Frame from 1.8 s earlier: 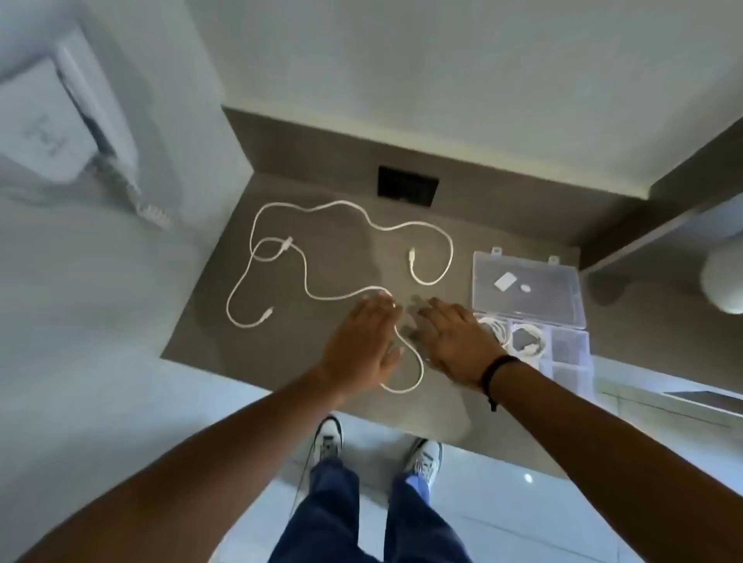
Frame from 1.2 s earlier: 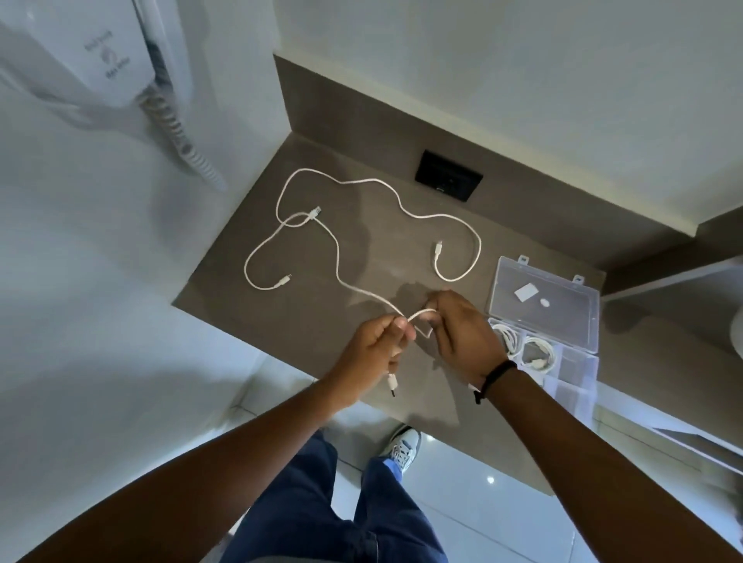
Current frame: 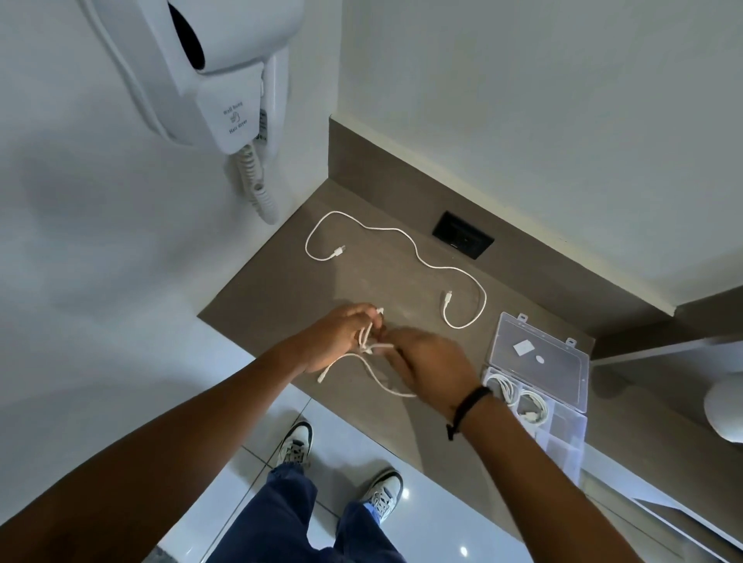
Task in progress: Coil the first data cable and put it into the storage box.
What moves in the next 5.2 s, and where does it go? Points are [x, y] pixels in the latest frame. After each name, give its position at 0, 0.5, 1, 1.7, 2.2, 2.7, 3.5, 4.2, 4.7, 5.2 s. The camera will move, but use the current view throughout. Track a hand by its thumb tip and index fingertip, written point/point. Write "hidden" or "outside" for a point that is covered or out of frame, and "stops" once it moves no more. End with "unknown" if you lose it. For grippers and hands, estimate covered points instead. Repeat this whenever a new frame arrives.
white data cable: [366, 351] [380, 320] [404, 351] [401, 369] [402, 387] [415, 393] [501, 423] stops
left hand: [378, 316]/[382, 328] [378, 292]/[382, 305] [401, 325]/[412, 344] [403, 335]/[419, 362] [407, 367]/[408, 382] [418, 372]/[414, 391] [489, 407]/[491, 399] [491, 417]/[482, 413] [502, 442]/[494, 411] [495, 435]/[490, 411]
right hand: [383, 348]/[381, 347] [387, 386]/[383, 373] [430, 330]/[428, 334] [419, 339]/[406, 343] [422, 372]/[408, 361] [428, 401]/[435, 371] [517, 439]/[526, 421] [513, 439]/[516, 422] [506, 439]/[508, 427] [503, 431]/[514, 424]

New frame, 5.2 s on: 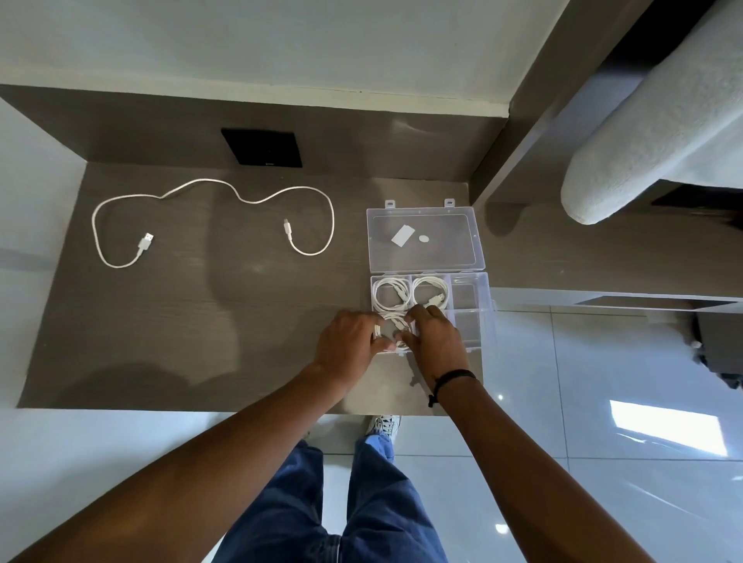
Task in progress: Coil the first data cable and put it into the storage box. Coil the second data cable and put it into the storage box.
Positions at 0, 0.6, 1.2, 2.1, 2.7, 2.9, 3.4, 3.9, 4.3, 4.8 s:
white data cable: [224, 183] [224, 183] [219, 185] [235, 253] [236, 268] [225, 283] [232, 277] [248, 299] [232, 295] [251, 310]
left hand: [392, 341]/[381, 319] [388, 337]/[377, 317] [321, 265]/[318, 237] [192, 251]/[212, 237] [167, 260]/[183, 252] [190, 280]/[194, 272] [145, 261]/[153, 259] [188, 287]/[215, 289] [197, 275]/[220, 289] [206, 295]/[202, 306]
right hand: [399, 332]/[407, 319] [409, 328]/[407, 321] [343, 238]/[330, 225] [241, 317]/[237, 305] [270, 327]/[250, 306] [210, 331]/[217, 321] [255, 326]/[241, 308] [225, 262]/[228, 259] [224, 341]/[218, 330] [242, 279]/[220, 283]

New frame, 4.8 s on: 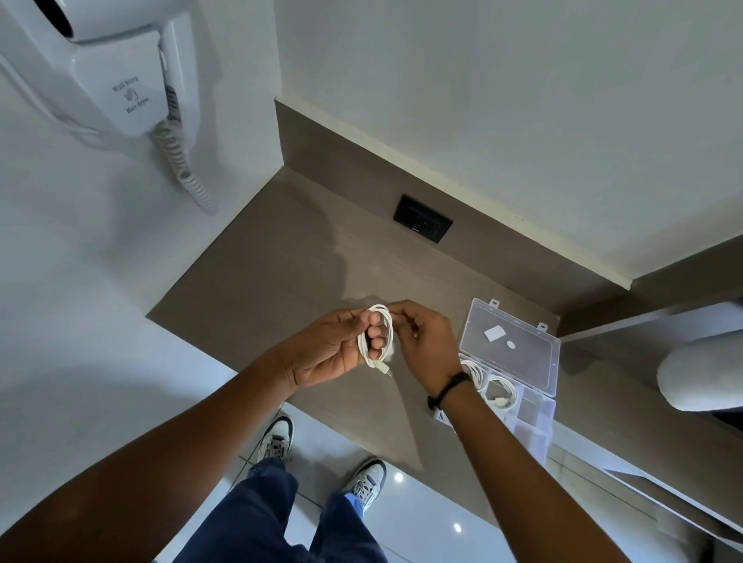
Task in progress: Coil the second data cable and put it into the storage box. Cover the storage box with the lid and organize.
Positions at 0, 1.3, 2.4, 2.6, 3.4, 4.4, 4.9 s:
white data cable: [376, 338] [454, 395] [498, 432] [496, 431] [488, 418] stops
clear plastic storage box with hinged lid: [505, 375] [505, 375] [505, 375] [505, 375] [506, 377] [492, 402] [492, 401]
left hand: [377, 317]/[377, 325] [444, 379]/[443, 370] [494, 431]/[487, 411] [491, 431]/[482, 410] [466, 335]/[476, 352] [451, 419]/[467, 381] [450, 414]/[469, 389]
right hand: [399, 316]/[383, 311] [459, 415]/[472, 390] [508, 435]/[512, 429] [509, 436]/[508, 427] [561, 415]/[556, 406] [503, 463]/[518, 418] [505, 463]/[517, 423]

